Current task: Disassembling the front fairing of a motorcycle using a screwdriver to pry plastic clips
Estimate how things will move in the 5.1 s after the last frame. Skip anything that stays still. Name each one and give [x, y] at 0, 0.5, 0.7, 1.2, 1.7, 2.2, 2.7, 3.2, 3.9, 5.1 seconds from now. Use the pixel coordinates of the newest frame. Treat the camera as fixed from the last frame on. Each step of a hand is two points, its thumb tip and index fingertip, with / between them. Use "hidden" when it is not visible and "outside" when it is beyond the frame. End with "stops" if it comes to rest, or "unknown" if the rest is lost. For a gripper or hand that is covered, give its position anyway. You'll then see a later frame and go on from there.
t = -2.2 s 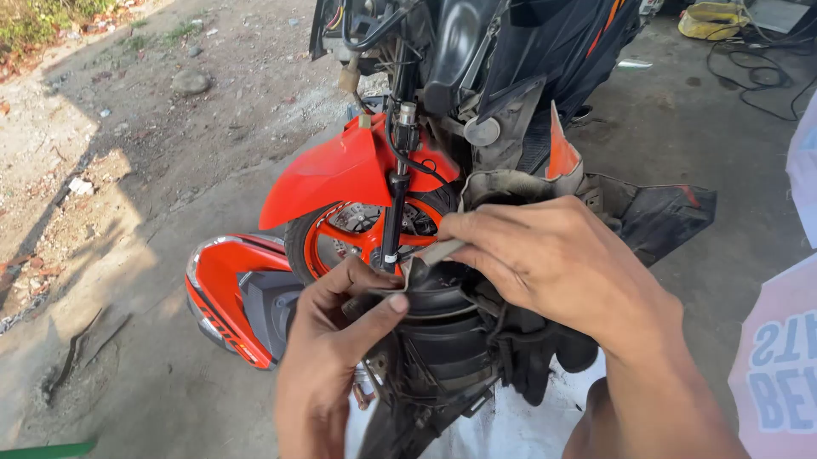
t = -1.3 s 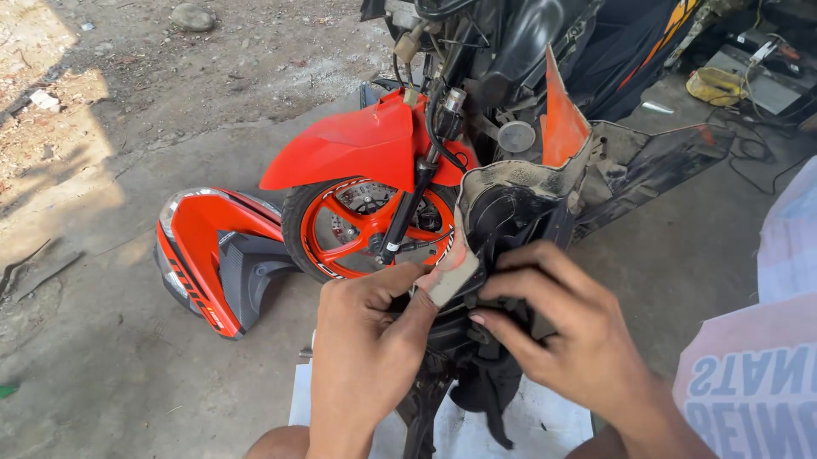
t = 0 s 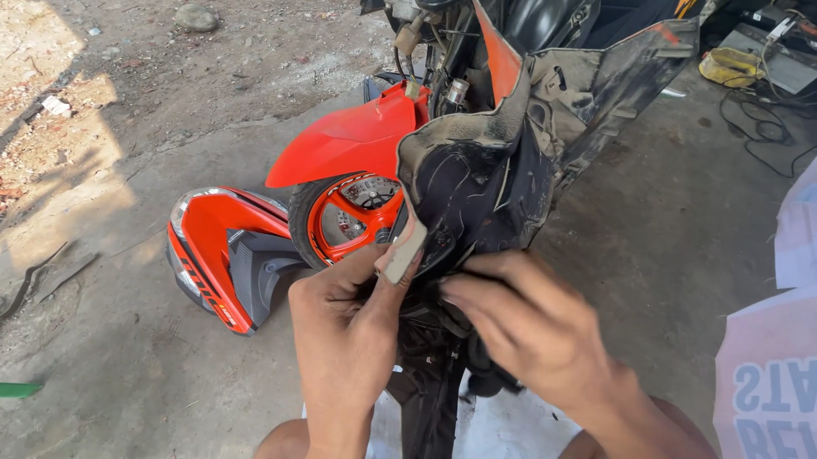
black and orange plastic fairing panel: [472, 223] [467, 221] [470, 222] [464, 223] [486, 198] [477, 224] [464, 334] [447, 414] [498, 414] [516, 439]
black cloth rag: [485, 366] [467, 362] [440, 299] [490, 343] [597, 286] [586, 297] [537, 374] [519, 438] [488, 373] [509, 442]
left hand: [405, 255]/[409, 273] [406, 254]/[416, 265] [406, 245]/[411, 257] [401, 250]/[406, 249] [372, 256]/[367, 241] [381, 250]/[382, 236] [397, 343]/[407, 354] [372, 438]/outside [441, 389]/[433, 411] [436, 396]/[431, 381]
right hand: [462, 303]/[453, 284] [470, 314]/[440, 282] [436, 324]/[422, 311] [504, 279]/[466, 255] [583, 198]/[579, 176] [540, 218]/[538, 200] [501, 305]/[517, 299] [448, 379]/[447, 366] [430, 358]/[433, 350] [448, 374]/[448, 365]

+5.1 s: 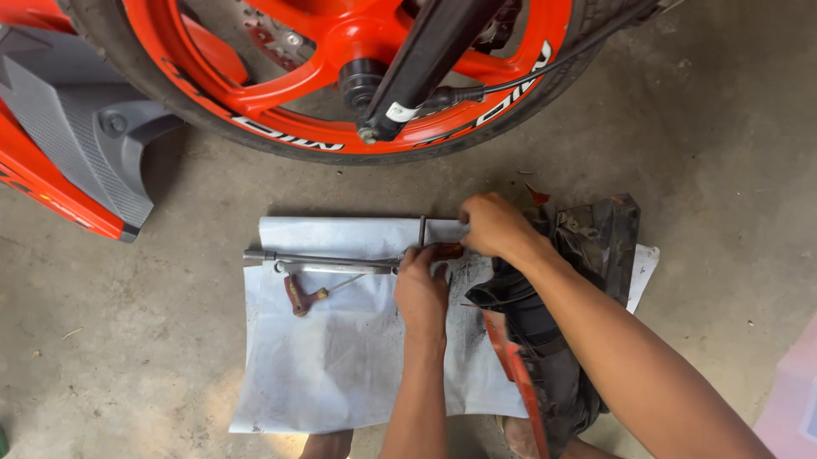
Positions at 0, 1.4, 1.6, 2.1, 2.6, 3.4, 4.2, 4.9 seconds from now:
black and orange plastic fairing panel: [555, 325] [548, 272] [593, 276] outside outside hidden hidden hidden
orange and grey flathead screwdriver: [438, 252] [664, 176] outside hidden hidden hidden hidden hidden
left hand: [448, 269]/[441, 248] [536, 208]/[512, 197] [586, 193]/[559, 190] outside unknown
right hand: [466, 241]/[465, 226] [716, 188]/[702, 163] outside unknown

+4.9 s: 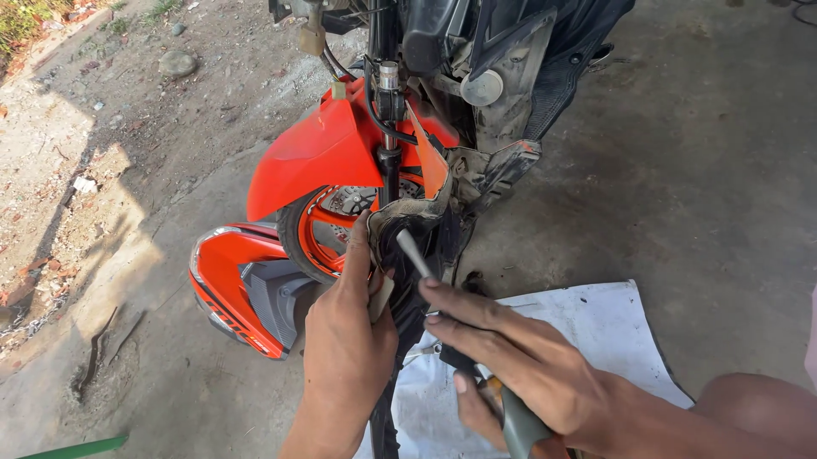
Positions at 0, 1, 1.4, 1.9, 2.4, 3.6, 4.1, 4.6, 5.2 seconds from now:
black and orange plastic fairing panel: [428, 242] [431, 250] [406, 275] [417, 288] [417, 288] [417, 280] [423, 278] [421, 267] [416, 263]
orange and grey flathead screwdriver: [492, 386] [472, 395] [504, 336] [532, 249] [506, 233] [508, 201] [508, 214] [520, 206] [500, 222]
left hand: [383, 291]/[361, 222] [388, 328]/[369, 228] [355, 266]/[324, 220] [372, 283]/[359, 233] [373, 284]/[357, 240] [376, 286]/[349, 237] [383, 290]/[358, 230] [381, 280]/[357, 223] [377, 274]/[351, 226]
right hand: [463, 380]/[438, 326] [456, 392]/[455, 370] [462, 330]/[456, 295] [494, 280]/[499, 264] [478, 265]/[485, 248] [478, 239]/[475, 224] [475, 254]/[474, 241] [484, 240]/[482, 237] [464, 257]/[466, 252]

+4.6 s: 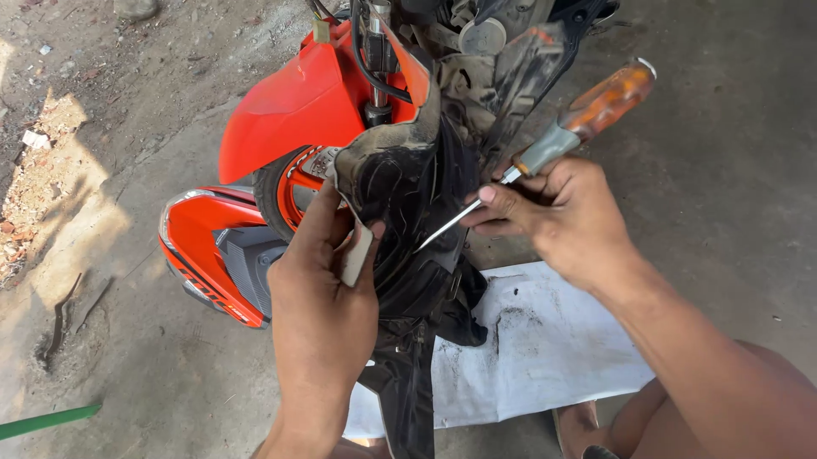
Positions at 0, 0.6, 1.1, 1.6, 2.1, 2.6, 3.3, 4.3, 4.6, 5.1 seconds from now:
black and orange plastic fairing panel: [421, 223] [415, 219] [419, 216] [432, 204] [442, 206] [440, 202] [430, 188] [440, 200] [446, 195] [449, 194]
orange and grey flathead screwdriver: [530, 162] [507, 179] [502, 194] [509, 181] [515, 179] [519, 176] [500, 179] [513, 264] [514, 268] [517, 258]
left hand: [377, 236]/[351, 172] [372, 229]/[344, 176] [375, 222]/[350, 166] [386, 223]/[358, 162] [393, 229]/[357, 165] [393, 225]/[360, 157] [376, 211]/[341, 150] [341, 194]/[341, 170] [350, 194]/[351, 178] [354, 194]/[352, 174]
right hand: [489, 199]/[486, 196] [466, 217]/[468, 212] [456, 231]/[458, 219] [464, 226]/[464, 213] [475, 222]/[477, 213] [468, 227]/[472, 209] [449, 219]/[456, 214] [449, 283]/[457, 272] [478, 285]/[460, 280] [460, 283]/[473, 272]

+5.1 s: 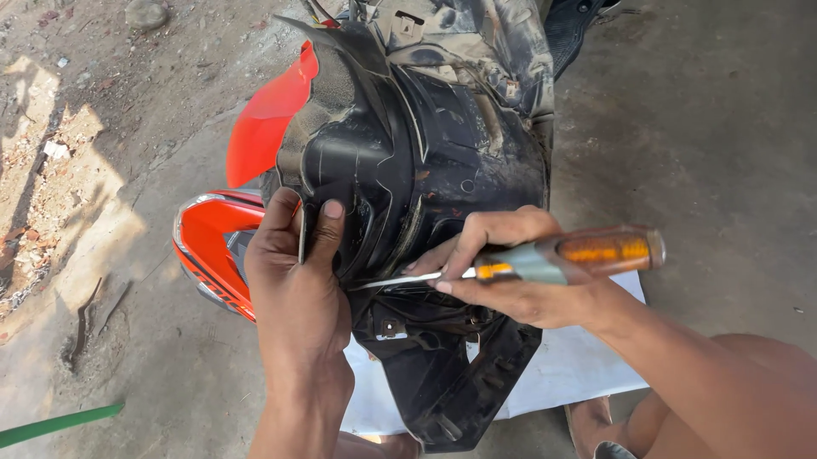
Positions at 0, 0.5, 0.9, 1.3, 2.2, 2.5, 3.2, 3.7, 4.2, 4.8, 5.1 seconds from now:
black and orange plastic fairing panel: [434, 204] [435, 210] [430, 211] [429, 214] [413, 213] [421, 212] [431, 212] [441, 221] [437, 218] [435, 211] [423, 205]
orange and grey flathead screwdriver: [504, 268] [511, 269] [506, 250] [517, 244] [501, 222] [493, 222] [524, 166] [550, 134] [554, 139] [532, 149] [512, 171]
left hand: [336, 208]/[334, 188] [338, 207]/[338, 180] [339, 208]/[336, 182] [347, 213]/[344, 187] [366, 230]/[333, 179] [371, 232]/[345, 178] [394, 244]/[361, 169] [402, 249]/[375, 188] [397, 250]/[375, 188] [380, 241]/[355, 178] [384, 237]/[341, 174]
right hand: [447, 294]/[460, 283] [457, 300]/[469, 287] [455, 282]/[477, 267] [466, 278]/[481, 262] [449, 268]/[457, 250] [441, 271]/[455, 251] [472, 217]/[475, 222] [495, 189]/[497, 193] [495, 186]/[492, 186] [474, 198]/[477, 206] [460, 210]/[465, 213]

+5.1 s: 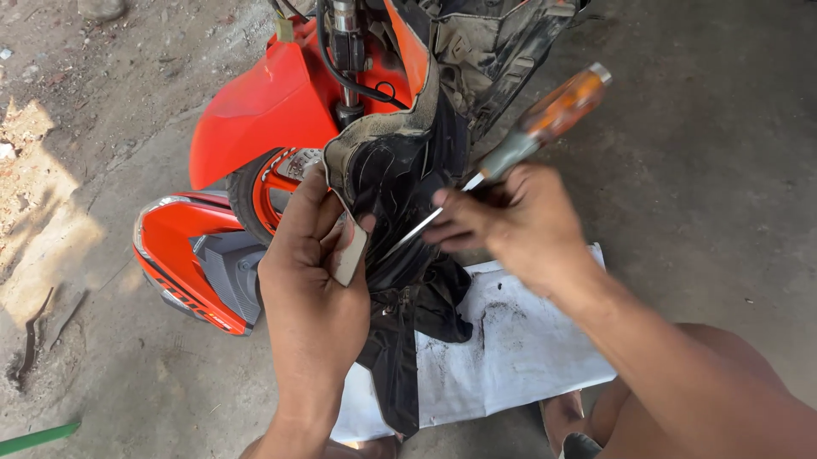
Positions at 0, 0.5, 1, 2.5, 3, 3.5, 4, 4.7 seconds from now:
black and orange plastic fairing panel: [408, 198] [400, 195] [411, 185] [414, 205] [414, 215] [419, 205] [401, 204] [398, 195]
orange and grey flathead screwdriver: [495, 166] [486, 183] [480, 187] [529, 247] [542, 268] [549, 245] [590, 249] [595, 339]
left hand: [368, 230]/[324, 165] [351, 219]/[324, 161] [353, 213]/[326, 157] [312, 192]/[309, 180] [297, 186]/[303, 180] [276, 187]/[273, 169] [245, 187]/[266, 177] [237, 190]/[253, 190]
right hand: [445, 204]/[449, 207] [431, 220]/[439, 222] [423, 223]/[427, 237] [462, 290]/[475, 269] [466, 299]/[483, 288] [465, 284]/[495, 264] [528, 278]/[543, 271] [514, 331]/[536, 327]

